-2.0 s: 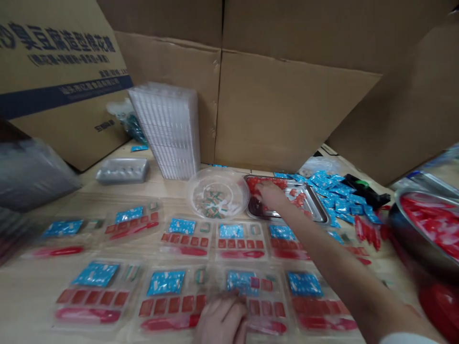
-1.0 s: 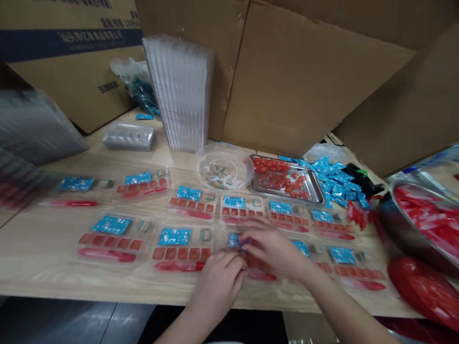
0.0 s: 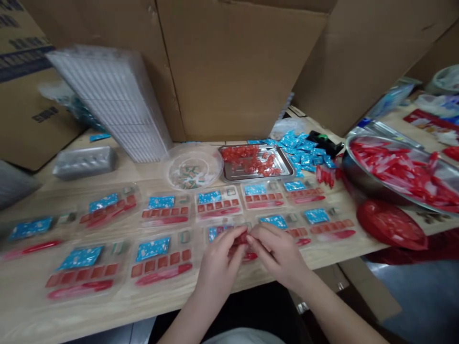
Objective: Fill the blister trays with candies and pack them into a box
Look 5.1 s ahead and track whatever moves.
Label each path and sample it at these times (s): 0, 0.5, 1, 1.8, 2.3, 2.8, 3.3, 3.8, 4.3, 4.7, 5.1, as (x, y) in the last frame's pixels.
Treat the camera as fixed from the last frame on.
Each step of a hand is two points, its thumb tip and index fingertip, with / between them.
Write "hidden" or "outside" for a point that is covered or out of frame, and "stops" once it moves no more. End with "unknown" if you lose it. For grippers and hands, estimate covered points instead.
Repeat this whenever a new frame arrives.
small red square candy: (243, 238) (273, 248) (255, 245) (224, 226) (221, 230) hidden hidden hidden hidden hidden hidden
small red square candy: hidden hidden hidden hidden hidden hidden hidden hidden hidden (214, 226) (212, 245)
left hand: (242, 245)/(247, 228) (270, 251)/(273, 245) (256, 252)/(248, 241) (229, 230)/(217, 226) (223, 231)/(219, 229) (230, 242)/(226, 247) (206, 265)/(212, 261) (213, 265)/(215, 266) (208, 260)/(218, 257) (212, 231)/(211, 226) (207, 257)/(212, 250)
right hand: (252, 238)/(249, 246) (279, 241)/(281, 253) (271, 247)/(271, 257) (407, 218)/(407, 224) (403, 214)/(402, 209) (335, 219)/(331, 205) (209, 233)/(208, 228) (208, 236)/(207, 235) (247, 170)/(244, 167) (222, 224)/(213, 221) (215, 242)/(214, 239)

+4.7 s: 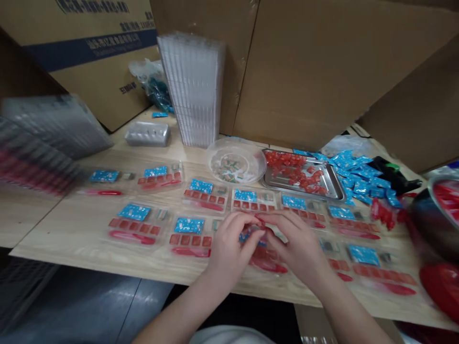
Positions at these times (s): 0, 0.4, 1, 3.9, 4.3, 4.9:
small red square candy: (260, 227) (252, 244) hidden hidden hidden hidden
left hand: (257, 231)/(257, 226) (245, 254)/(250, 248) (238, 258)/(241, 256) (101, 193)/(101, 183) (163, 217)/(175, 199) (131, 187)/(97, 172)
right hand: (267, 228)/(259, 221) (256, 243)/(255, 239) (232, 228)/(224, 219) unknown

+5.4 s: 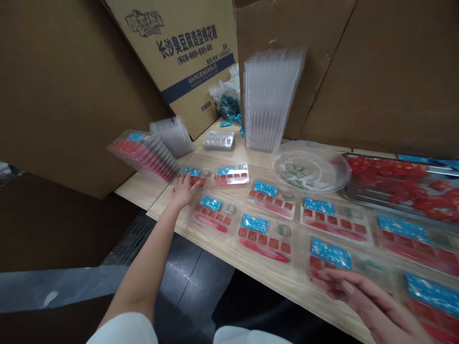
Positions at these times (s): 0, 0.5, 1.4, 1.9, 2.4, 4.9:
clear blister tray of candies: (214, 213) (214, 213) (208, 214) (200, 211) stops
left hand: (198, 180)/(189, 172) (205, 213)/(196, 200) (199, 216)/(188, 206) (223, 202)/(223, 193) (253, 194)/(253, 179) unknown
right hand: (343, 288)/(329, 274) (302, 278)/(290, 270) (237, 205)/(235, 200) (280, 203)/(280, 194) (300, 207)/(296, 202) outside

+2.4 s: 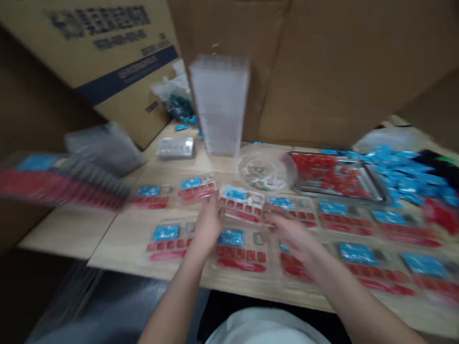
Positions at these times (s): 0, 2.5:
right hand: (266, 216)/(262, 208) (443, 295)/(424, 284)

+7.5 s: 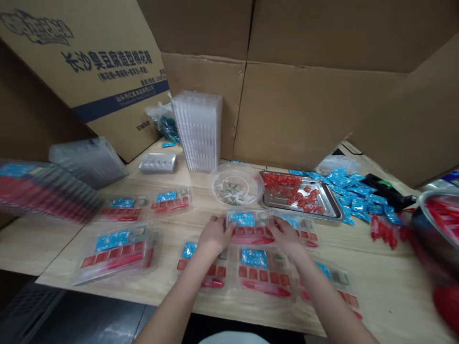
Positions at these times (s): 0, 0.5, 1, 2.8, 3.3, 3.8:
clear blister tray of candies: (124, 208) (124, 208) (124, 208) (124, 208) (134, 205) (144, 201)
clear blister tray of candies: (171, 202) (171, 202) (171, 202) (171, 195) (151, 193) (148, 191)
clear blister tray of candies: (251, 234) (267, 238) (269, 230) hidden hidden hidden
clear blister tray of candies: (251, 230) (267, 233) (267, 224) hidden hidden hidden
clear blister tray of candies: (250, 225) (266, 228) (269, 214) (120, 249) stops
left hand: (233, 222)/(228, 226) (250, 223)/(242, 222) (244, 212)/(231, 202) (153, 197)/(155, 189) unknown

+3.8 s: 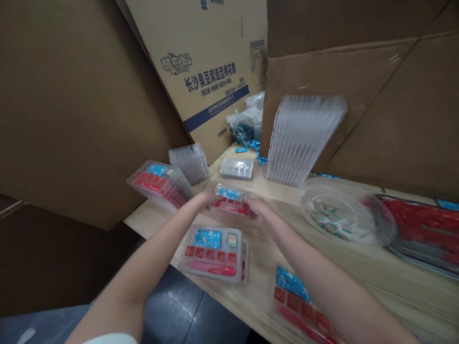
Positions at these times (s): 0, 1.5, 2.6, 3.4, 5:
clear blister tray of candies: (232, 198) (208, 244) stops
clear blister tray of candies: (305, 304) (305, 302) (333, 314) outside outside
left hand: (226, 195)/(223, 198) (286, 305)/(273, 270) outside/(314, 294) outside/(352, 316) unknown
right hand: (241, 192)/(239, 196) outside/(350, 309) outside outside outside

